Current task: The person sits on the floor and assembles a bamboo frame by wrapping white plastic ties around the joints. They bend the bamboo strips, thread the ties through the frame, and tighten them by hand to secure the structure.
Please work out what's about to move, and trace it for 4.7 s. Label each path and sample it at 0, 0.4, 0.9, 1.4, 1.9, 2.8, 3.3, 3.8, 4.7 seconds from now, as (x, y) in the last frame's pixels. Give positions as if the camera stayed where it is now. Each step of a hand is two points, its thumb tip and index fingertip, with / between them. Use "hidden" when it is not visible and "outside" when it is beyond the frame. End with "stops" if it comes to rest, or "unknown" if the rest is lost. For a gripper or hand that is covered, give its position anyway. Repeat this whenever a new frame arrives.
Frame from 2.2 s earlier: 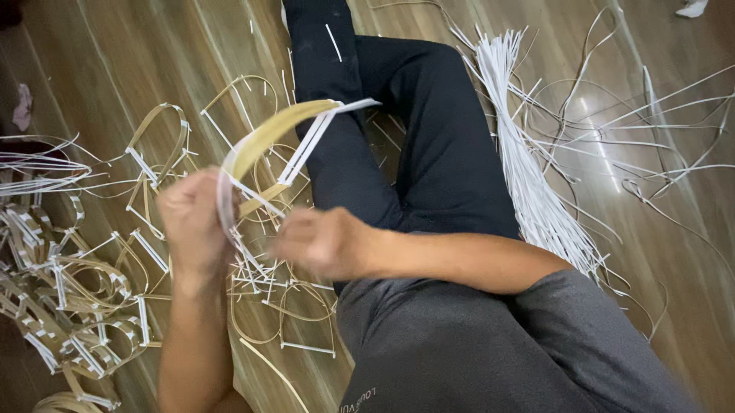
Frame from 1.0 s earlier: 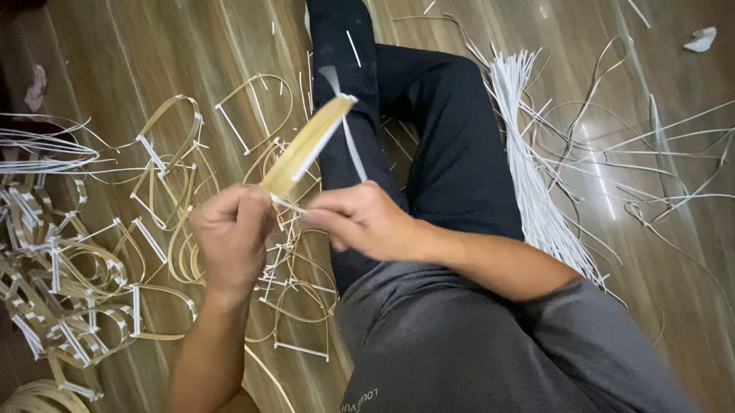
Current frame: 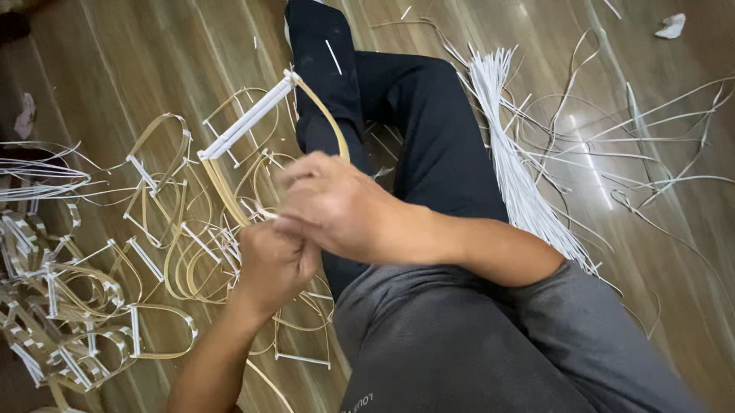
D-shaped bamboo frame with white crossbars: (270, 161) (165, 153) (259, 166) (156, 123) (307, 161) (269, 156) (247, 149) (280, 157) (276, 171)
white plastic tie: (266, 213) (273, 191) (258, 200) (246, 195) (309, 217) (314, 221) (242, 173) (249, 200) (282, 220)
left hand: (316, 224)/(309, 232) (267, 203)/(260, 210) (257, 212)/(262, 219) (115, 131)/(132, 150) (285, 195)/(283, 210) (276, 202)/(287, 204) (308, 218)/(309, 223) (263, 201)/(270, 205) (263, 207)/(255, 219)
right hand: (282, 232)/(274, 210) (315, 225)/(310, 221) (297, 238)/(295, 227) (349, 282)/(357, 278) (301, 235)/(290, 217) (303, 213)/(294, 180) (297, 209)/(293, 205) (305, 219)/(304, 213) (295, 228)/(287, 230)

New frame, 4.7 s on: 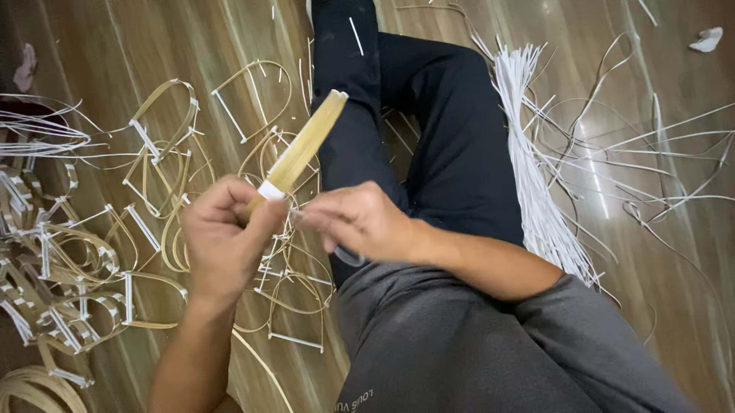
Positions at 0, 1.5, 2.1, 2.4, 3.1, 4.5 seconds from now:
D-shaped bamboo frame with white crossbars: (293, 163) (204, 113) (306, 174) (326, 195) (315, 188) (323, 183)
white plastic tie: (294, 213) (256, 180) (300, 225) (354, 258) (278, 190) (323, 280)
left hand: (277, 200)/(268, 210) (162, 131)/(171, 145) (281, 198)/(277, 205) (290, 210)/(297, 217) (290, 216)/(306, 222) (319, 190)/(301, 183)
right hand: (307, 223)/(298, 223) (348, 266)/(340, 251) (312, 234)/(311, 247) (302, 197)/(299, 204) (337, 248)/(322, 201) (327, 212)/(331, 212)

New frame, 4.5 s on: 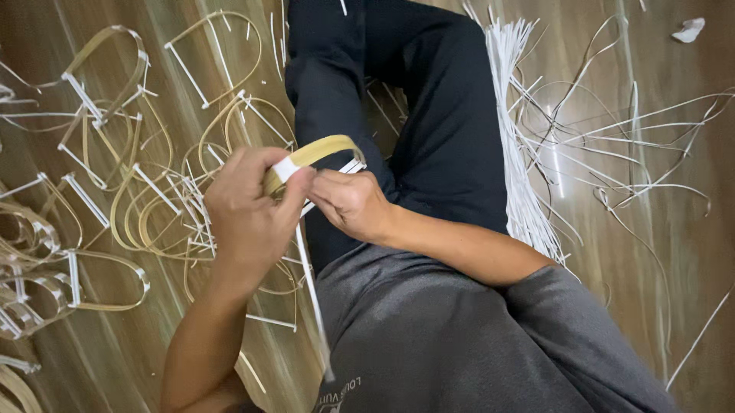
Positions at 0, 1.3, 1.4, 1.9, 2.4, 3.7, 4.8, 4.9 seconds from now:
D-shaped bamboo frame with white crossbars: (310, 163) (283, 174) (275, 180) (296, 169) (304, 137) (317, 150) (312, 170) (275, 176)
white plastic tie: (308, 270) (203, 116) (215, 125) (294, 51) (369, 111) (363, 165) (244, 114) (226, 144)
left hand: (305, 171)/(284, 162) (289, 170)/(275, 151) (293, 175)/(284, 153) (300, 173)/(289, 145) (273, 146)/(280, 156) (295, 176)/(287, 156) (291, 184)/(278, 168) (289, 179)/(265, 167)
right hand: (310, 193)/(314, 193) (267, 157)/(255, 142) (270, 164)/(257, 154) (256, 128)/(244, 117) (304, 167)/(292, 158) (302, 191)/(290, 187) (233, 105)/(211, 38) (242, 160)/(217, 85)

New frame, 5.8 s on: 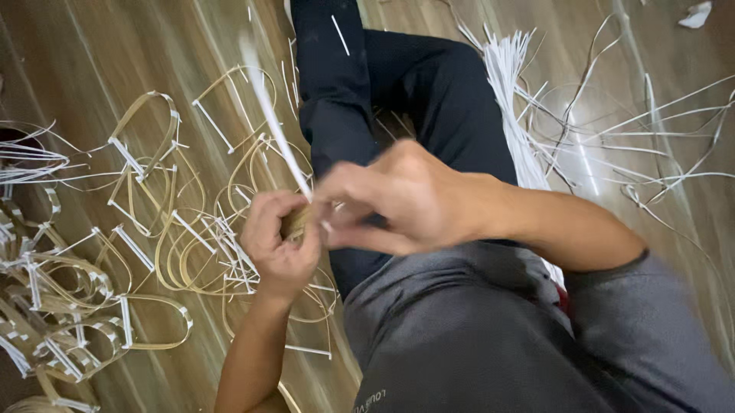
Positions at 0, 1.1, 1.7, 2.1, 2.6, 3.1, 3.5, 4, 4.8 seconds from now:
D-shaped bamboo frame with white crossbars: (301, 220) (316, 189) (328, 212) (312, 217) (293, 216) (344, 231) (366, 245) (363, 250) (353, 247)
white plastic tie: (281, 143) (259, 162) (396, 262) (349, 261) (339, 262) (383, 254) (402, 249) (343, 226) (413, 296)
left hand: (316, 214)/(302, 199) (305, 218)/(289, 204) (331, 235)/(315, 228) (301, 234)/(280, 223) (273, 233)/(249, 227) (326, 246)/(312, 232) (349, 254)/(336, 238) (352, 249)/(339, 233) (347, 252)/(338, 239)
right hand: (329, 238)/(316, 199) (369, 260)/(368, 238) (423, 200)/(400, 160) (394, 279)/(365, 235) (430, 266)/(432, 259) (390, 297)/(377, 271) (347, 223)/(349, 201) (346, 229)/(338, 202) (370, 256)/(368, 243)

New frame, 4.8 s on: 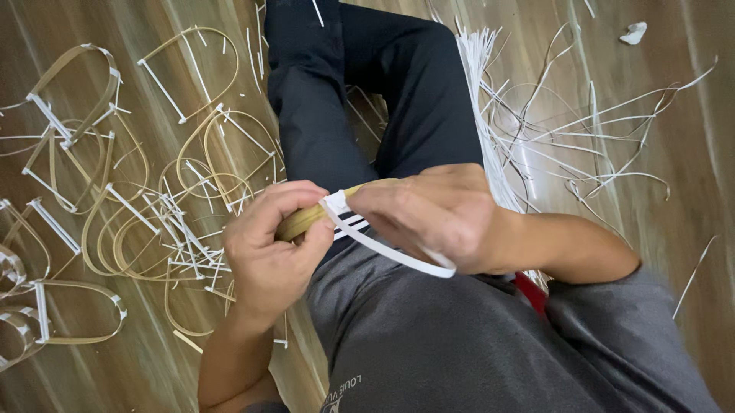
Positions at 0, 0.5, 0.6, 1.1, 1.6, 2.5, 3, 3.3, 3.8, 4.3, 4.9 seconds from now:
D-shaped bamboo frame with white crossbars: (333, 209) (333, 196) (333, 192) (337, 192) (330, 197) (334, 199) (334, 224) (348, 218) (328, 234) (340, 218) (360, 219)
white plastic tie: (396, 255) (384, 244) (384, 240) (391, 241) (372, 218) (382, 248) (358, 288) (340, 276) (312, 151) (298, 156) (316, 175)
left hand: (325, 214)/(318, 198) (319, 211)/(309, 190) (320, 209)/(307, 188) (333, 211)/(317, 189) (333, 204)/(317, 184) (323, 214)/(312, 194) (319, 225)/(309, 206) (334, 230)/(320, 207) (329, 230)/(321, 204) (323, 224)/(315, 208) (331, 227)/(331, 213)
right hand: (356, 211)/(358, 194) (354, 222)/(348, 198) (357, 222)/(351, 194) (359, 210)/(348, 188) (349, 202)/(337, 174) (343, 222)/(347, 188) (335, 201)/(315, 162) (325, 150)/(315, 131) (340, 223)/(304, 187) (375, 230)/(367, 221) (326, 195)/(300, 167)

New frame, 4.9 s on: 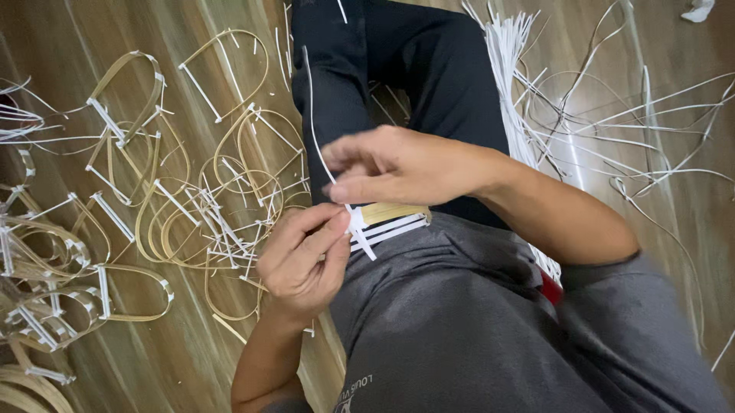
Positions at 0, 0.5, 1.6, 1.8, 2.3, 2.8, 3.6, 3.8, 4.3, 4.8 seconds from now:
D-shaped bamboo frame with white crossbars: (373, 218) (373, 224) (381, 214) (380, 221) (383, 225) (393, 214) (372, 225) (364, 228) (344, 216) (338, 223)
white plastic tie: (330, 174) (372, 136) (350, 293) (383, 287) (376, 184) (364, 230) (344, 307) (332, 314) (285, 198) (312, 270)
left hand: (345, 226)/(344, 212) (341, 228)/(340, 220) (379, 225)/(361, 205) (376, 229)/(357, 208) (373, 227)/(353, 206) (366, 231)/(359, 203) (363, 244)/(356, 242) (360, 258)/(353, 248) (318, 274)/(288, 255) (319, 244)/(312, 254)
right hand: (339, 195)/(316, 166) (367, 73)/(346, 90) (393, 263)/(380, 246) (427, 330)/(402, 301) (371, 192)/(355, 160) (339, 298)/(306, 279) (387, 233)/(374, 189) (378, 228)/(363, 199) (367, 205)/(354, 180) (357, 222)/(345, 204)

